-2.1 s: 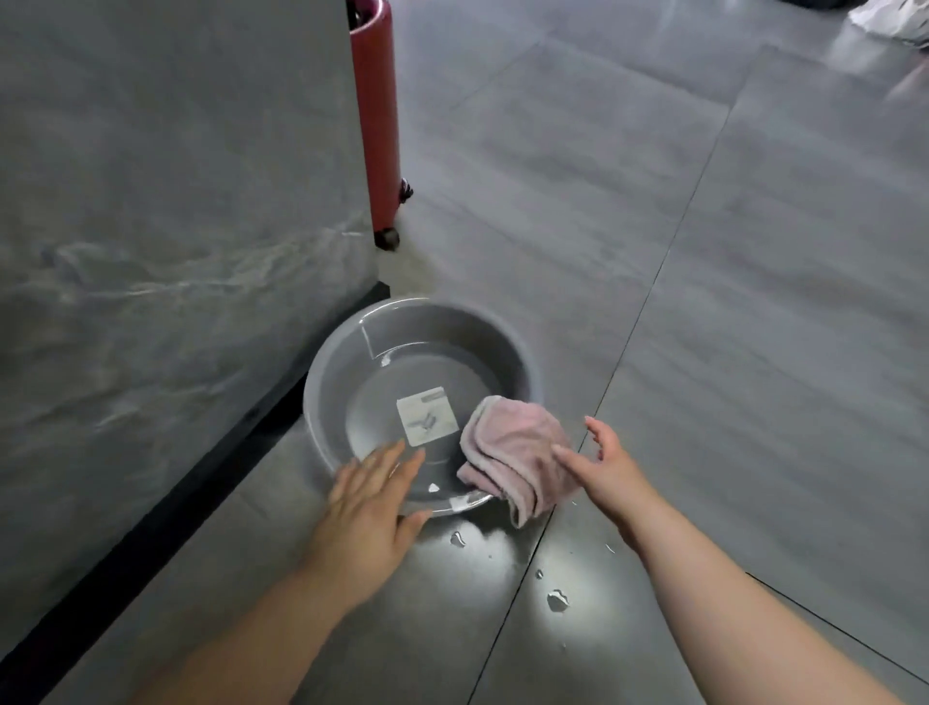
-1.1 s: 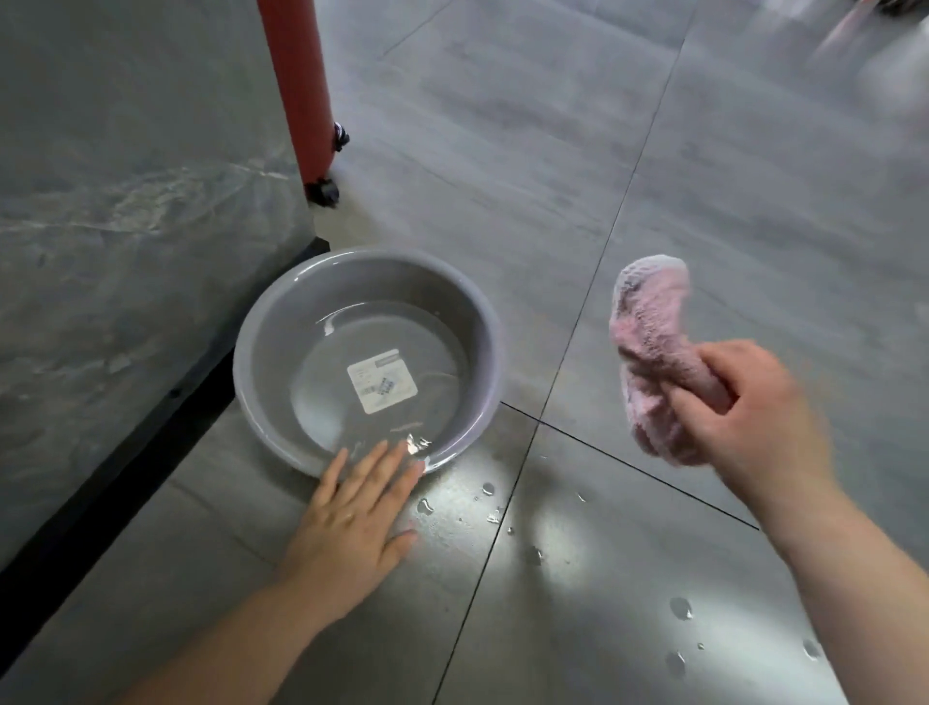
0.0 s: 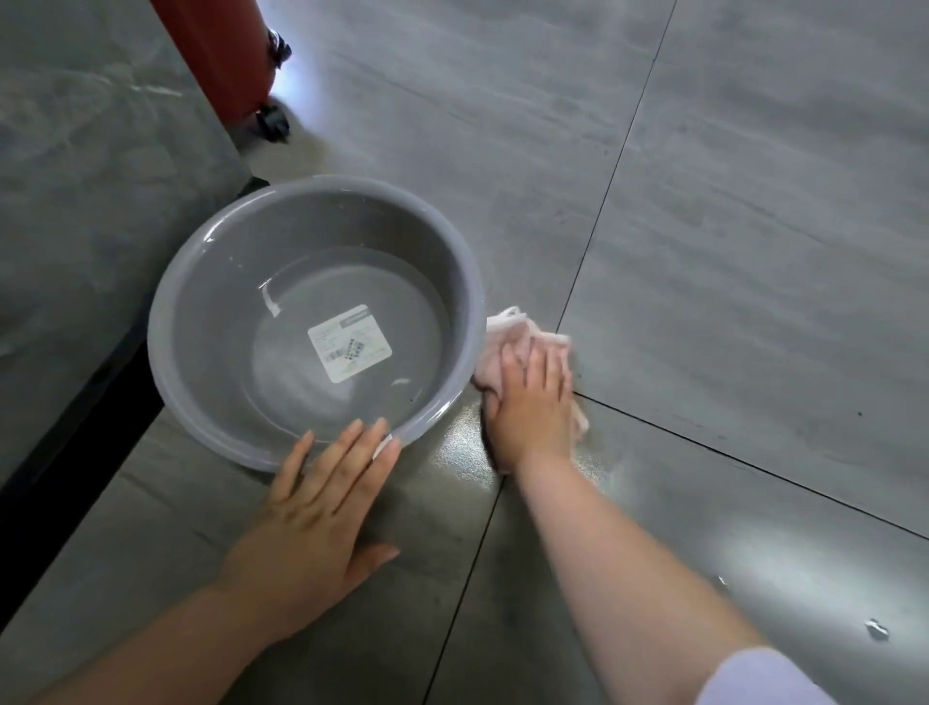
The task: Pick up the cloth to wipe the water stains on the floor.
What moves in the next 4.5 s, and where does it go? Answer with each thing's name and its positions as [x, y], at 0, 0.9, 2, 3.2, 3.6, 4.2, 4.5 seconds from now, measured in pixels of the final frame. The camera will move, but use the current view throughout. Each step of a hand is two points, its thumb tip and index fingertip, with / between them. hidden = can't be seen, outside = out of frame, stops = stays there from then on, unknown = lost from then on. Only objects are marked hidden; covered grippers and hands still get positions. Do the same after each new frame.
pink cloth: [523, 356] [590, 461] [520, 514] hidden hidden outside outside
left hand: [403, 522]/[393, 420] [390, 499]/[380, 436] [439, 500]/[467, 422] unknown
right hand: [496, 377]/[518, 329] [573, 496]/[577, 437] [512, 579]/[511, 508] unknown

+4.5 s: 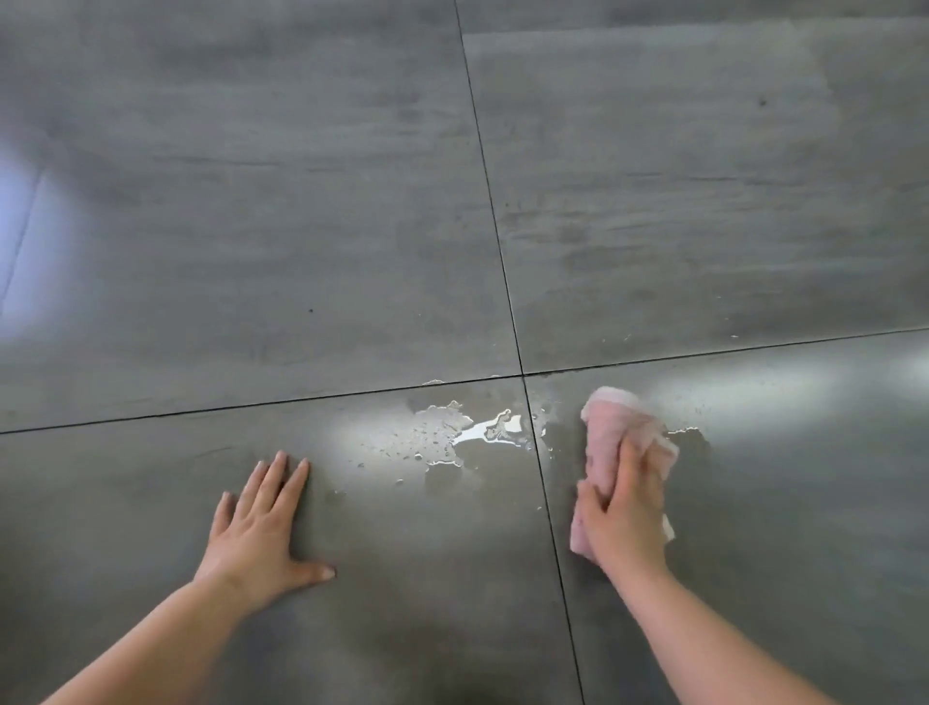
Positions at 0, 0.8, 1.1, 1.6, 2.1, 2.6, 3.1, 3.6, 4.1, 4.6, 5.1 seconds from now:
pink cloth: [620, 454] [375, 397] [560, 373] [475, 384] [309, 461] [308, 655] [499, 617] [522, 531] [791, 493] [703, 345] [559, 359]
left hand: [344, 550]/[295, 441] [328, 560]/[297, 453] [325, 558]/[258, 440] [270, 577]/[207, 468] [189, 578]/[164, 515] [170, 557]/[169, 518] [419, 511]/[418, 441] [427, 511]/[425, 452] [474, 495]/[443, 383] [455, 452]/[424, 408] [458, 456]/[431, 404]
right hand: [590, 473]/[630, 423] [386, 437]/[373, 419] [530, 397]/[552, 361] [456, 414]/[458, 371] [328, 482]/[299, 449] outside/[340, 696] [551, 701]/[511, 619] [526, 598]/[510, 541] [730, 492]/[778, 474] [686, 369]/[707, 338] [562, 393]/[547, 354]

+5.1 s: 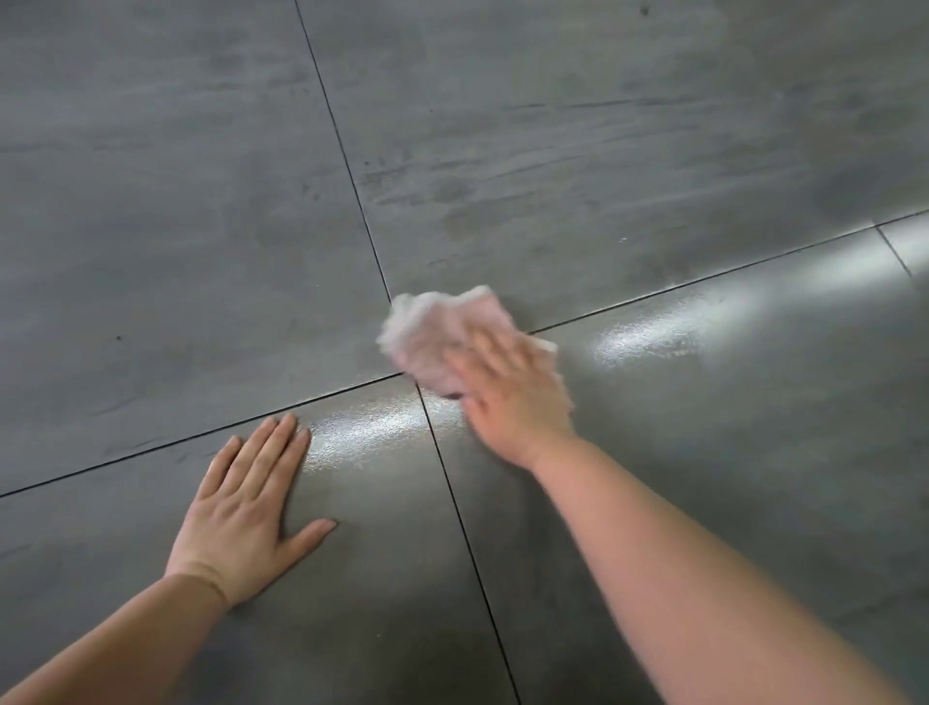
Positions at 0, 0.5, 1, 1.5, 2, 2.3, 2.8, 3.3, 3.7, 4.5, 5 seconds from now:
pink cloth: [453, 343] [510, 485] [754, 510] [622, 376] [431, 318] [251, 528] [205, 619] [339, 328] [317, 327] [657, 461] [747, 496]
left hand: [337, 493]/[306, 427] [355, 514]/[306, 427] [345, 495]/[307, 408] [200, 528]/[100, 448] [193, 528]/[93, 443] [183, 534]/[97, 445] [89, 645]/[6, 529] [93, 646]/[15, 526] [90, 646]/[10, 527] [240, 502]/[200, 426] [245, 511]/[198, 429]
right hand: [461, 384]/[440, 338] [499, 548]/[491, 484] [688, 518]/[740, 488] [586, 408]/[611, 357] [414, 357]/[420, 307] [294, 594]/[258, 539] [247, 686]/[227, 628] [313, 378]/[317, 323] [308, 378]/[315, 328] [606, 493]/[640, 447] [700, 535]/[731, 486]

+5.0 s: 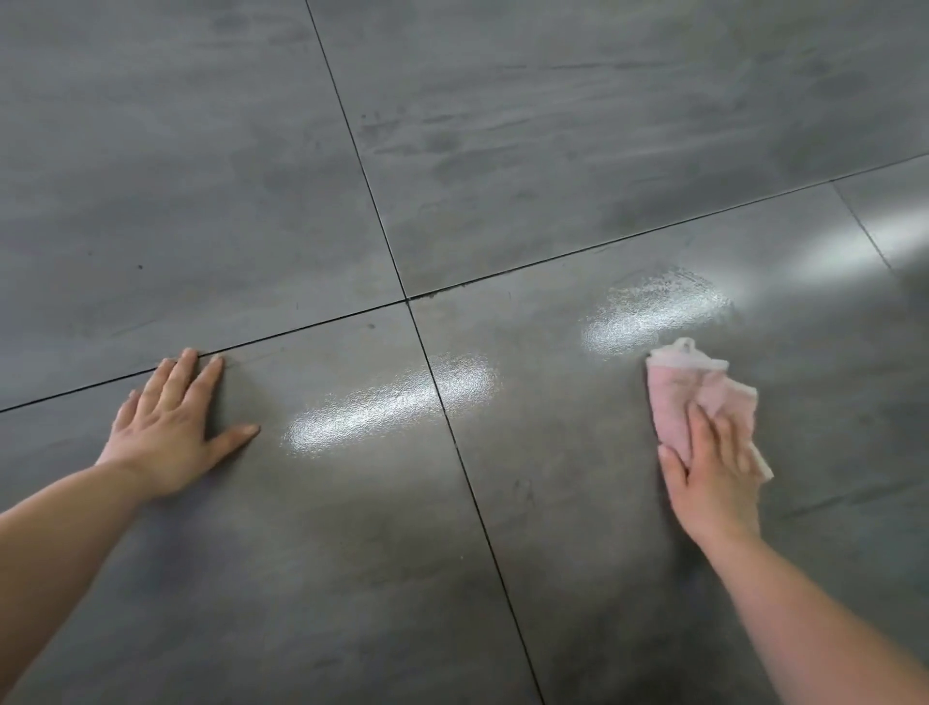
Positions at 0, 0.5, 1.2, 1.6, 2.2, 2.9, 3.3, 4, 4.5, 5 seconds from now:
pink cloth: [703, 407] [444, 411] [569, 313] [669, 83] [626, 180] [591, 154] [454, 162] hidden outside [581, 70]
left hand: [259, 415]/[216, 345] [283, 396]/[246, 331] [266, 321]/[247, 265] [185, 176]/[170, 106] [367, 211]/[323, 142] [362, 210]/[285, 134] [308, 162]/[286, 116] unknown
right hand: [661, 442]/[690, 401] [468, 466]/[450, 422] [585, 330]/[570, 311] [655, 71]/[651, 88] [588, 214]/[598, 206] [533, 192]/[558, 187] [472, 184]/[462, 154] unknown

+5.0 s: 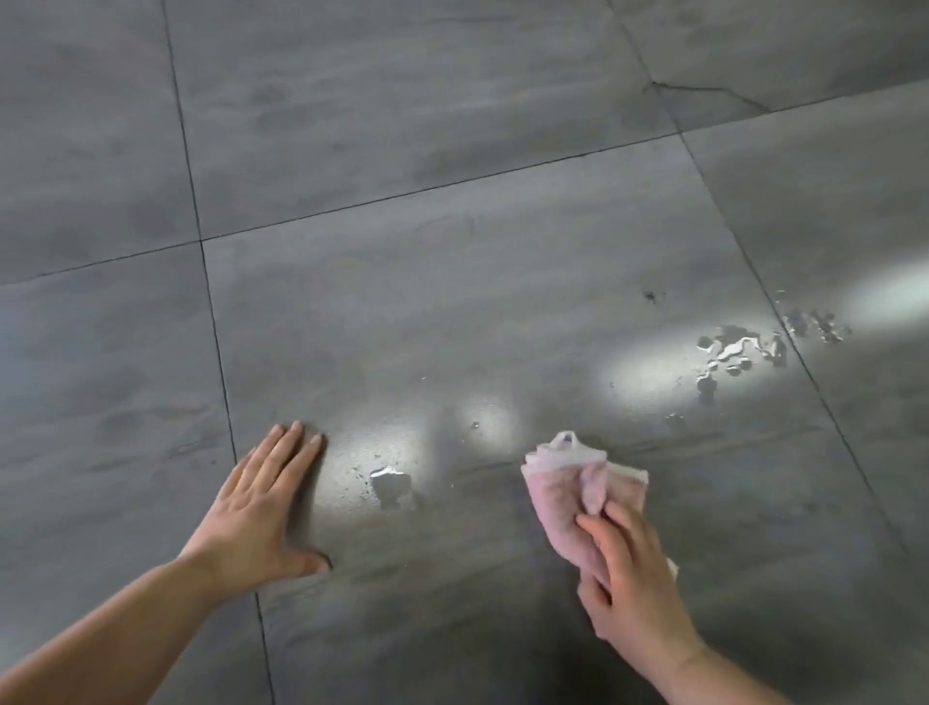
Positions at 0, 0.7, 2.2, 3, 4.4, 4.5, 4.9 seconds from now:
pink cloth: [584, 501] [387, 493] outside outside [798, 489] [769, 486] [407, 532]
left hand: [331, 571]/[279, 412] [296, 581]/[278, 435] [523, 358]/[470, 298] [519, 365]/[468, 301] [368, 539]/[320, 402] [304, 572]/[256, 436] [190, 559]/[111, 489]
right hand: [586, 568]/[576, 513] [408, 554]/[373, 512] [904, 440]/outside [880, 406]/outside [745, 549]/[764, 507] [712, 551]/[738, 493] [467, 580]/[414, 540]

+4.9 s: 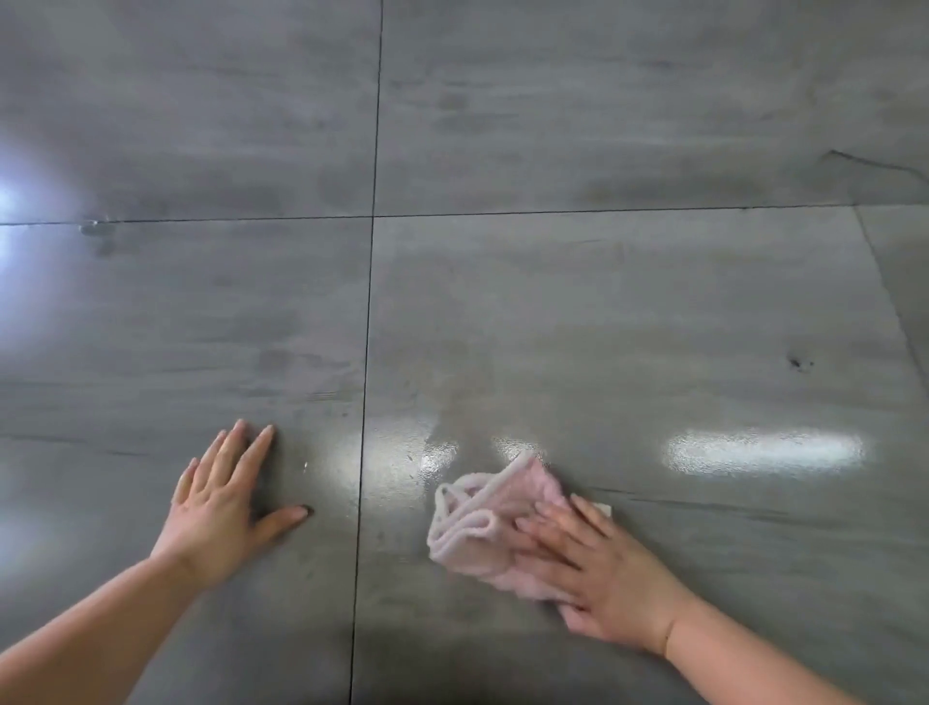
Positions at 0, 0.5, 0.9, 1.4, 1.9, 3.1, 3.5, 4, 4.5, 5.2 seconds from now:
pink cloth: [504, 531] [371, 386] [485, 279] [468, 364] [551, 412] [884, 622] [625, 540] [678, 556] [857, 525] [789, 441]
left hand: [316, 494]/[266, 413] [262, 487]/[219, 405] [282, 473]/[261, 442] [272, 502]/[211, 413] [451, 460]/[405, 364] [508, 592]/[449, 444] [442, 595]/[407, 453] [501, 576]/[458, 442] [552, 474]/[519, 369] [527, 467]/[489, 414]
right hand: [554, 596]/[511, 540] [370, 462]/[354, 415] [474, 331]/[479, 295] [488, 426]/[473, 373] [513, 495]/[529, 429] [772, 631]/[834, 611] [640, 624]/[638, 558] [605, 627]/[656, 559] [830, 506]/[868, 470] [761, 438]/[785, 391]

